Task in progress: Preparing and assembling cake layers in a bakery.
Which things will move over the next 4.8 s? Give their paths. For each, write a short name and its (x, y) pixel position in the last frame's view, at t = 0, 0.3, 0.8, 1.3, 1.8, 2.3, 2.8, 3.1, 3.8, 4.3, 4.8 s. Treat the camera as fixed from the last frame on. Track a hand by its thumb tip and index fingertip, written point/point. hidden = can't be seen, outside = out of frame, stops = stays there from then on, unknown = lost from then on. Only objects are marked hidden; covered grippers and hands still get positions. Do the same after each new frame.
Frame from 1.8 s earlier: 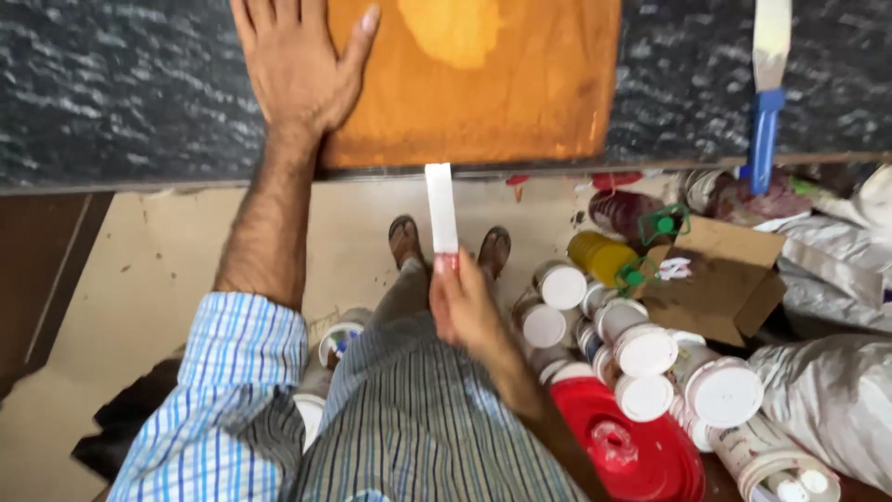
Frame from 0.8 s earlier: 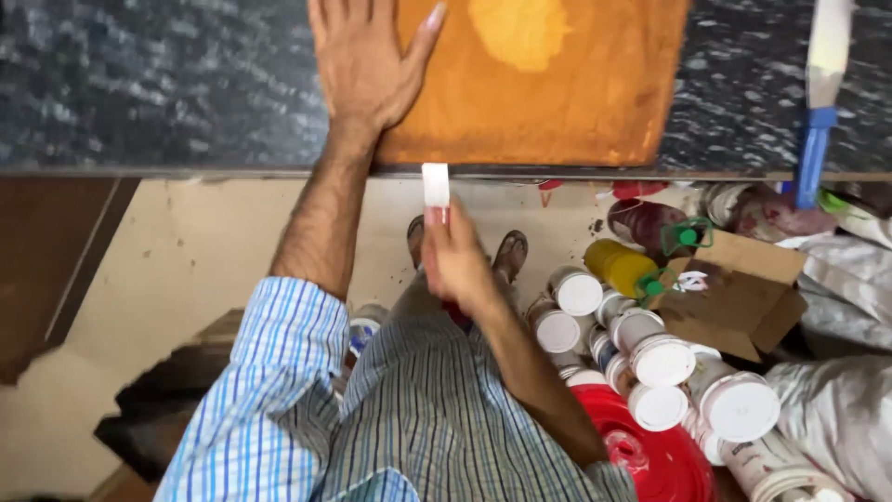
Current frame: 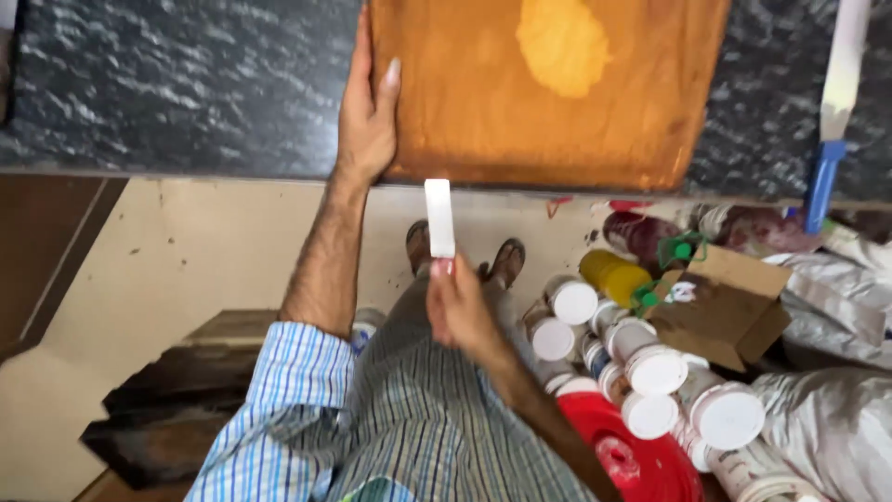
brown-crusted top cake layer: (546, 63) (546, 63) (546, 63) (546, 63) (546, 63) (546, 63) (551, 32) (567, 28) (144, 53) (271, 85) (271, 85)
pale yellow bottom cake layer: hidden hidden hidden hidden hidden hidden hidden hidden (522, 24) (544, 34) (515, 62)
long red-handled knife: (439, 202) (429, 184) (418, 187) (386, 109) outside outside outside stops
wooden-handled knife: (6, 42) (6, 42) (6, 42) (6, 42) outside outside outside stops
blue-handled icing spatula: (840, 95) (840, 95) (840, 95) (840, 95) (840, 95) (840, 95) (840, 95) (840, 95) (840, 95) (840, 95) outside
left hand: (395, 61)/(363, 6) (399, 59)/(370, 8) (398, 59)/(354, 4) (366, 51)/(286, 14) outside/(121, 13) outside (441, 23)/outside (420, 5)/outside (28, 21)/(18, 6) (444, 70)/outside (425, 89)/(405, 93)
right hand: (433, 248)/(425, 238) (421, 223)/(418, 232) (413, 250)/(407, 245) (401, 251)/(404, 268) outside outside (674, 62)/(757, 18) (700, 49)/(706, 18) (323, 44)/(343, 11) (679, 76)/(712, 41) outside

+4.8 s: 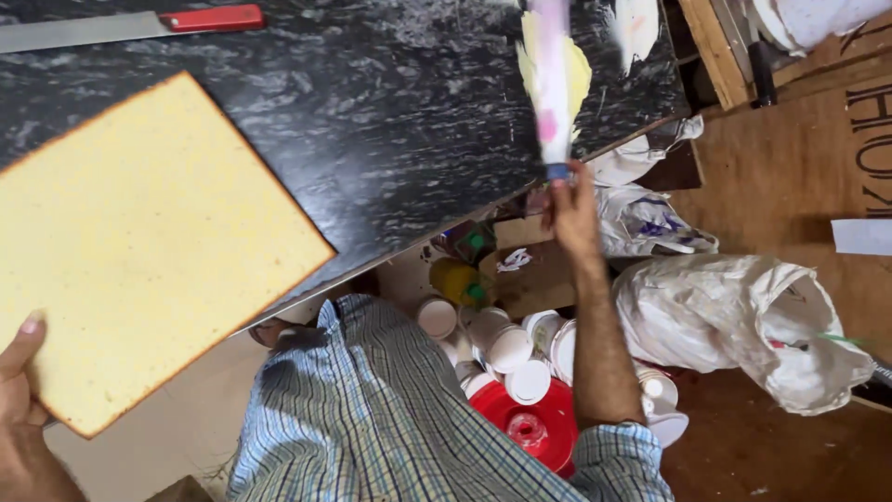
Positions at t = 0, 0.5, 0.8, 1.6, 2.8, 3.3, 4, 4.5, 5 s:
blue-handled icing spatula: (553, 105) (492, 94) outside (501, 146) (642, 46) (504, 135) (537, 115) (574, 116) (495, 155)
left hand: (43, 322)/(46, 321) (5, 295)/outside (4, 318)/outside (5, 295)/outside unknown
right hand: (551, 182)/(555, 165) (500, 146)/(514, 118) outside (484, 227)/(496, 188) (643, 98)/(655, 77) (543, 213)/(535, 176) (537, 200)/(530, 163) (587, 200)/(589, 165) (512, 213)/(514, 189)

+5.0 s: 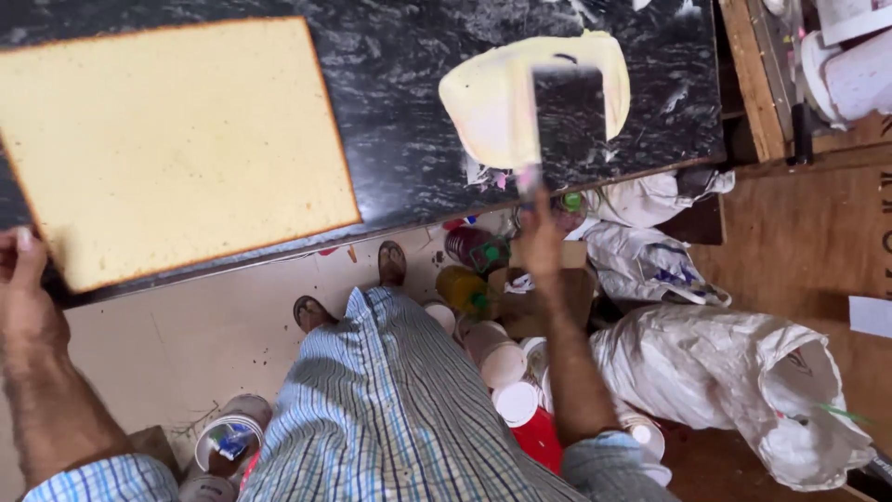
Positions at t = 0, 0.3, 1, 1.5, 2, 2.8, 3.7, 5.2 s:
blue-handled icing spatula: (528, 151) (439, 173) (479, 157) (573, 121) (457, 215) (216, 111) (4, 151) (309, 168)
left hand: (31, 238)/(34, 232) (49, 216)/(24, 209) (59, 231)/(27, 213) (36, 235)/(61, 218) (36, 229)/(24, 213) (71, 288)/(11, 220) (64, 270)/(24, 215) (82, 307)/(2, 225)
right hand: (534, 207)/(540, 185) (461, 230)/(465, 207) (472, 213)/(474, 204) (577, 188)/(579, 159) (472, 258)/(479, 232) (242, 194)/(246, 163) (72, 239)/(67, 193) (358, 231)/(337, 201)

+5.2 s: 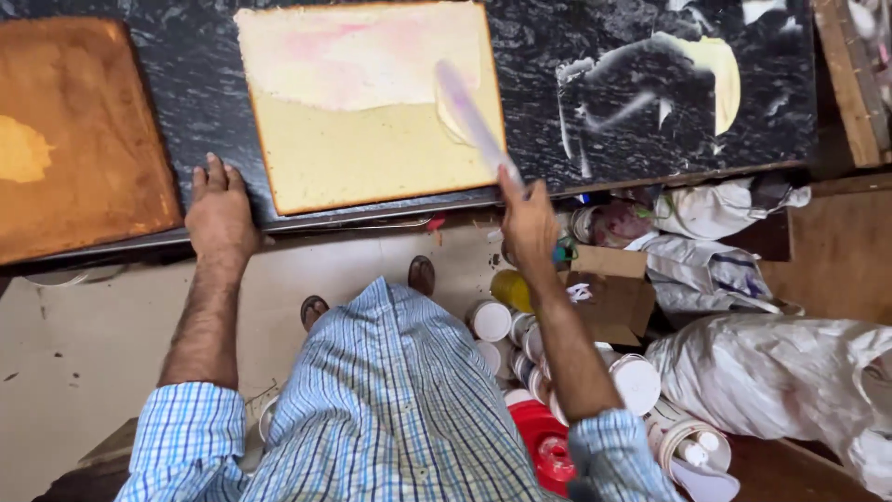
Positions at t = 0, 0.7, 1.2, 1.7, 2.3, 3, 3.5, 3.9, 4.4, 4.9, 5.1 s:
blue-handled icing spatula: (481, 137) (276, 154) (686, 96) (696, 100) (621, 120) (577, 214) (535, 175) (321, 212) (477, 82) (446, 86) (305, 98)
right hand: (512, 197)/(503, 166) (338, 220)/(333, 189) (660, 156)/(675, 130) (680, 147)/(682, 130) (609, 184)/(613, 156) (581, 253)/(588, 228) (531, 230)/(537, 204) (366, 270)/(363, 236) (497, 147)/(498, 121) (460, 143)/(464, 122) (348, 160)/(347, 134)

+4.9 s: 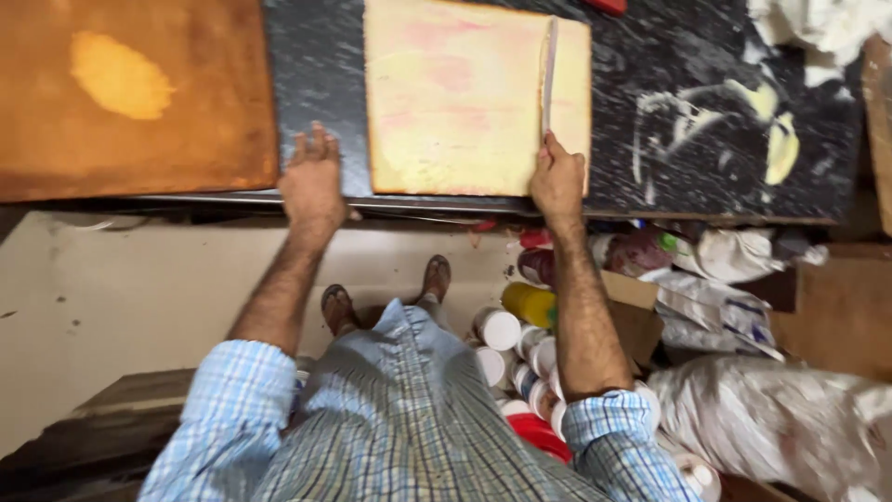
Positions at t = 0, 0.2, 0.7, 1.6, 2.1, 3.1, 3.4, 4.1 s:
brown-crusted top cake layer: (118, 81) (118, 81) (118, 81) (118, 81) (118, 81) (115, 89) (175, 61) (472, 34)
blue-handled icing spatula: (548, 95) (427, 81) (553, 179) (484, 230) (697, 130) (690, 133) stops
left hand: (353, 219)/(328, 134) (353, 220)/(328, 136) (354, 217)/(329, 133) (355, 214)/(327, 137) (346, 223)/(325, 143) outside unknown
right hand: (543, 151)/(548, 131) (442, 149)/(443, 124) (557, 242)/(561, 221) (517, 304)/(525, 270) (656, 205)/(681, 154) (200, 77)/(215, 67) (324, 81)/(326, 44) (612, 86)/(614, 47)

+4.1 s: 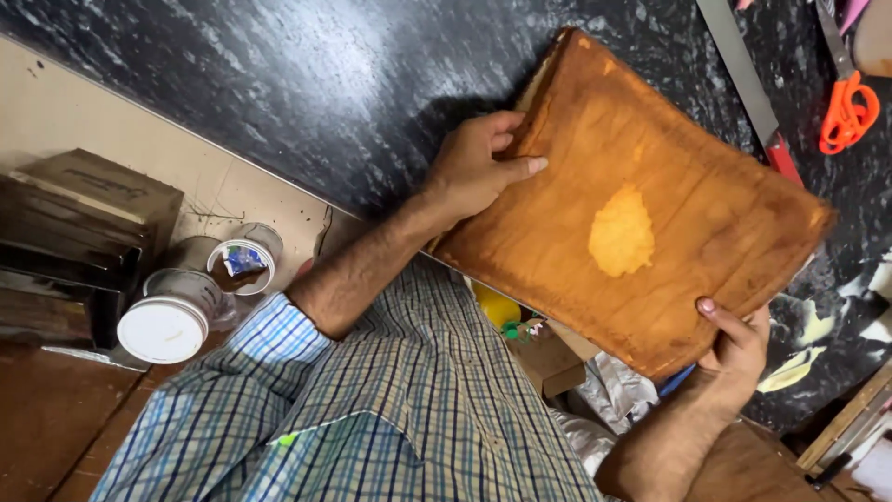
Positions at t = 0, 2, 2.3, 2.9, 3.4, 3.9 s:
brown-crusted top cake layer: (627, 209) hidden (600, 291) (600, 291) (598, 271) (559, 273)
right hand: (706, 304)/(739, 261) (586, 361)/(598, 341) (460, 281)/(459, 262) (641, 321)/(668, 306) (635, 291)/(678, 259) (564, 222)/(611, 154)

